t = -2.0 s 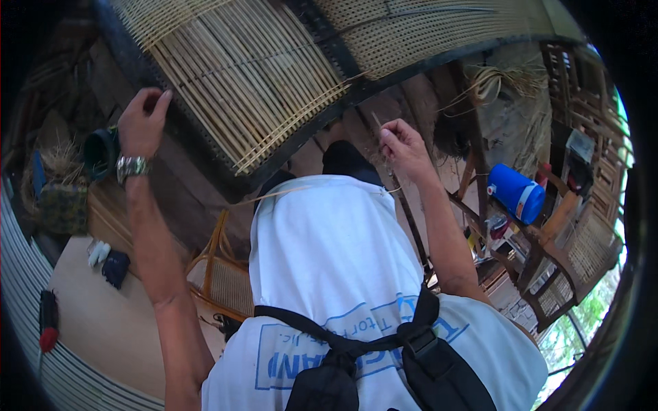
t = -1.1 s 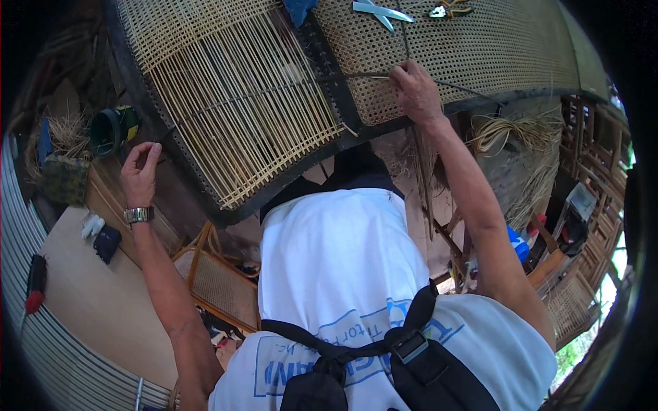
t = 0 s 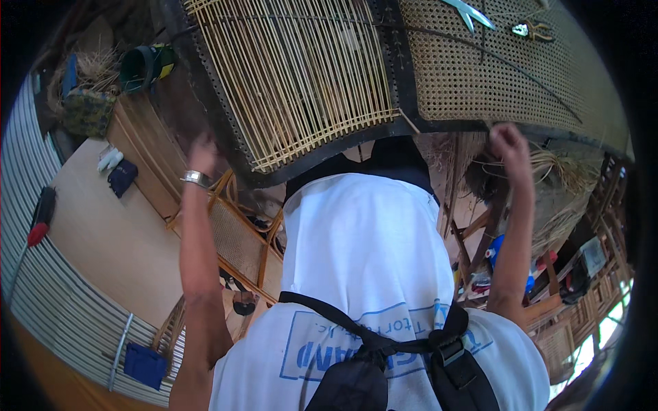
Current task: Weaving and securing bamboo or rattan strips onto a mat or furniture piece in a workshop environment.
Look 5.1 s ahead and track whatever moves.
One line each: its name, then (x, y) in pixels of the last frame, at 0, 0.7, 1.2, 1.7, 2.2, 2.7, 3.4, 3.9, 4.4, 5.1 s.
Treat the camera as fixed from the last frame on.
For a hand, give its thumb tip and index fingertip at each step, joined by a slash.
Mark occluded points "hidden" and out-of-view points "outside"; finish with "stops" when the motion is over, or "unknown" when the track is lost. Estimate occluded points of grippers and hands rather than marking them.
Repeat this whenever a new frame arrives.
small wooden peg: (488, 125) (396, 204) (391, 189) (404, 191) (399, 195) (380, 161) hidden hidden hidden hidden
long pale rattan strip: hidden (207, 135) (206, 141) (193, 126) (207, 142) hidden hidden (282, 115) (284, 117) (306, 150)
left hand: (215, 131)/(217, 130) (187, 131)/(193, 126) (159, 149)/(162, 144) (139, 109)/(143, 106) (187, 89)/(191, 87) (226, 98)/(228, 92) (192, 85)/(195, 81) (178, 82)/(182, 78) (185, 77)/(188, 73) (200, 72)/(201, 69)
right hand: (493, 133)/(492, 135) (400, 212)/(402, 210) (398, 197)/(402, 194) (409, 202)/(413, 200) (404, 206)/(407, 205) (376, 175)/(379, 173) (312, 152)/(314, 154) (315, 152)/(317, 154) (314, 156)/(315, 157) (386, 241)/(391, 236)

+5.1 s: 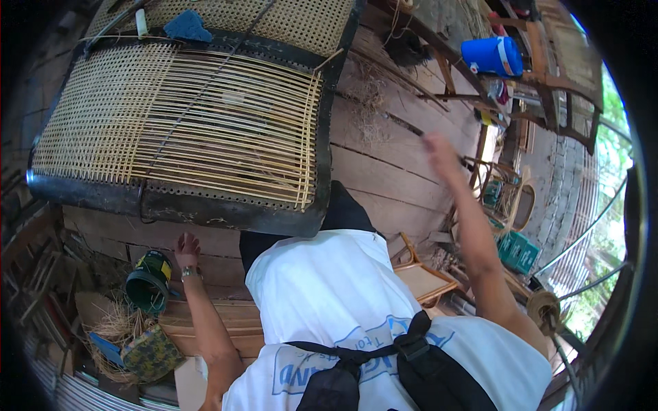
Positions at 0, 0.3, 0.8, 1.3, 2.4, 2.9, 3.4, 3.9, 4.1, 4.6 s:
long pale rattan strip: (303, 172) (324, 166) (363, 188) (377, 143) (277, 55) (277, 57) (278, 60) (280, 60) (277, 64) (276, 65)
left hand: (186, 234)/(184, 232) (197, 266)/(196, 262) (347, 200)/(343, 191) (220, 275)/(223, 265) (271, 73)/(266, 78) (269, 75)/(268, 81) (275, 77)/(268, 85) (269, 77)/(272, 84) (269, 82)/(273, 87) (273, 84)/(271, 91)
right hand: (426, 146)/(423, 140) (421, 111)/(418, 106) (381, 177)/(378, 174) (495, 54)/(498, 47) (294, 37)/(288, 39) (292, 43)/(289, 44) (291, 46)/(289, 45) (293, 47)/(290, 46) (287, 53)/(285, 51) (285, 52)/(283, 51)

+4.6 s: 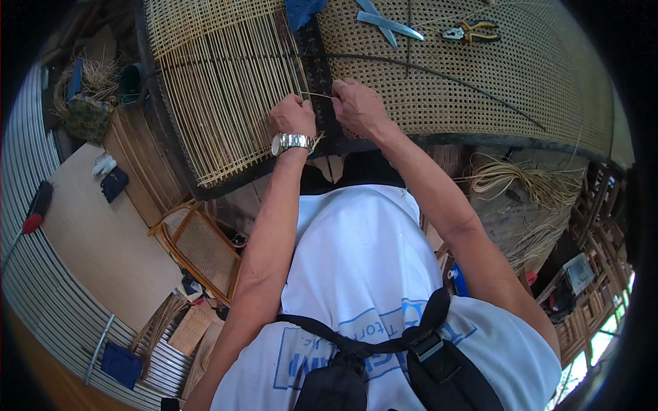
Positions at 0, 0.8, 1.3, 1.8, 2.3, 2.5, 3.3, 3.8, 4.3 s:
long pale rattan strip: (323, 96) (316, 96) (317, 97) (313, 96) (310, 97) stops
left hand: (304, 102)/(299, 104) (288, 108)/(286, 107) (299, 105)/(295, 106) (291, 103)/(287, 103) (290, 107)/(284, 111) (286, 104)/(282, 106) (280, 107)/(277, 111) (279, 107)/(275, 112) (273, 107)/(270, 112)
right hand: (336, 97)/(339, 94) (330, 98)/(332, 93) (334, 98)/(333, 93) (328, 97)/(328, 92) (328, 97)/(328, 92) (323, 97)/(325, 91) stops

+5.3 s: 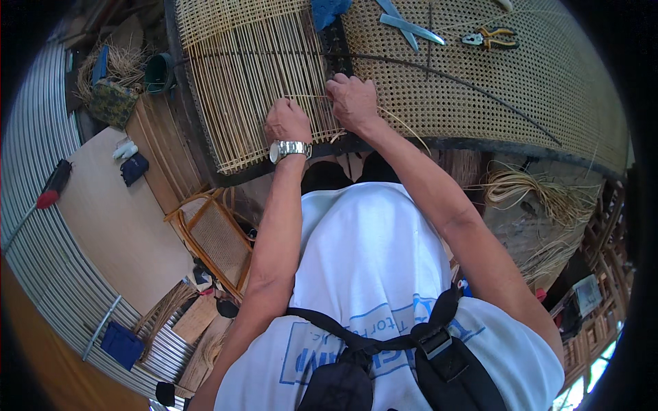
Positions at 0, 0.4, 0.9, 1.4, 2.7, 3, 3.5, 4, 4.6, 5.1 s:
long pale rattan strip: (319, 97) (319, 96) (313, 97) (310, 124) (332, 118) (302, 105) (303, 104) (305, 107) (299, 113) (294, 114)
left hand: (289, 101)/(286, 103) (287, 105)/(285, 109) (281, 98)/(278, 96) (185, 197)/(183, 198) (260, 125)/(260, 124) (281, 111)/(281, 110) (286, 110)/(283, 112) (285, 114)/(280, 116) (282, 117)/(279, 120) (274, 118)/(272, 118)
right hand: (339, 98)/(336, 92) (341, 98)/(339, 92) (337, 99)/(334, 92) (410, 133)/(411, 126) (349, 79)/(348, 81) (313, 103)/(315, 101) (321, 104)/(323, 103) (322, 106)/(324, 106) (315, 113)/(317, 111) (307, 116)/(308, 113)

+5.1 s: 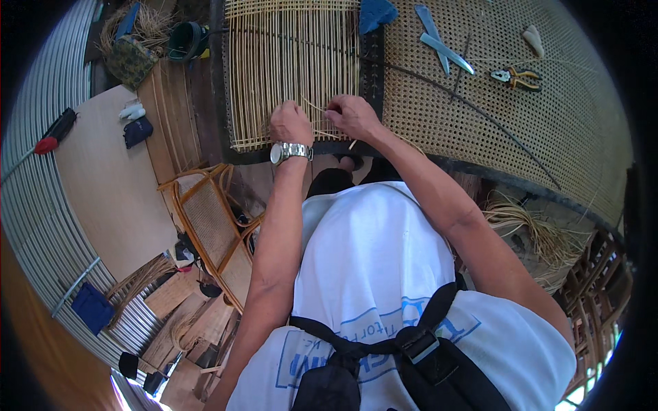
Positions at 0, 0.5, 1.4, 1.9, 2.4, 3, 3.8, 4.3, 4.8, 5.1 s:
long pale rattan strip: (317, 107) (315, 102) (307, 102) (307, 103) (303, 101) (299, 101) (296, 101) (291, 102) (280, 122) (292, 117)
left hand: (297, 107)/(295, 107) (298, 109)/(296, 110) (290, 108)/(286, 110) (286, 110)/(282, 113) (281, 110)/(277, 111) (278, 109)/(274, 111) (271, 109)/(268, 111) (265, 100)/(264, 96) (243, 135)/(242, 136) (263, 130)/(259, 130)
right hand: (329, 112)/(331, 110) (329, 105)/(332, 102) (324, 105)/(324, 103) (325, 105)/(327, 103) (321, 104)/(322, 102) (319, 105)/(321, 103) (318, 104)/(320, 102) (307, 107)/(315, 101) (310, 126)/(323, 113) (317, 124)/(328, 110)

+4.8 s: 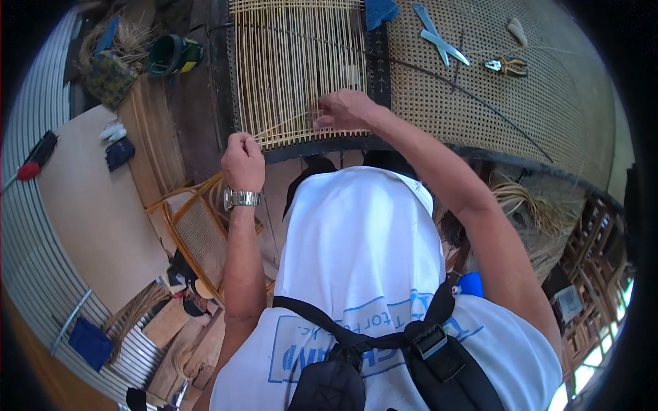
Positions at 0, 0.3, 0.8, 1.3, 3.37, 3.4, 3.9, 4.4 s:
long pale rattan strip: (288, 120) (300, 115) (307, 114) (213, 154) (299, 102) (297, 101) (285, 96) (285, 101)
left hand: (250, 136)/(248, 138) (272, 129)/(266, 130) (271, 130)/(262, 131) (125, 207)/(126, 211) (277, 111)/(267, 109) (271, 112)/(262, 110) (228, 134)/(226, 134) (268, 109)/(265, 106)
right hand: (318, 124)/(329, 111) (325, 121)/(333, 107) (335, 116)/(337, 111) (312, 124)/(317, 110) (317, 111)/(318, 110) (316, 110)/(316, 109) (293, 104)/(297, 105) (296, 108)/(299, 107)

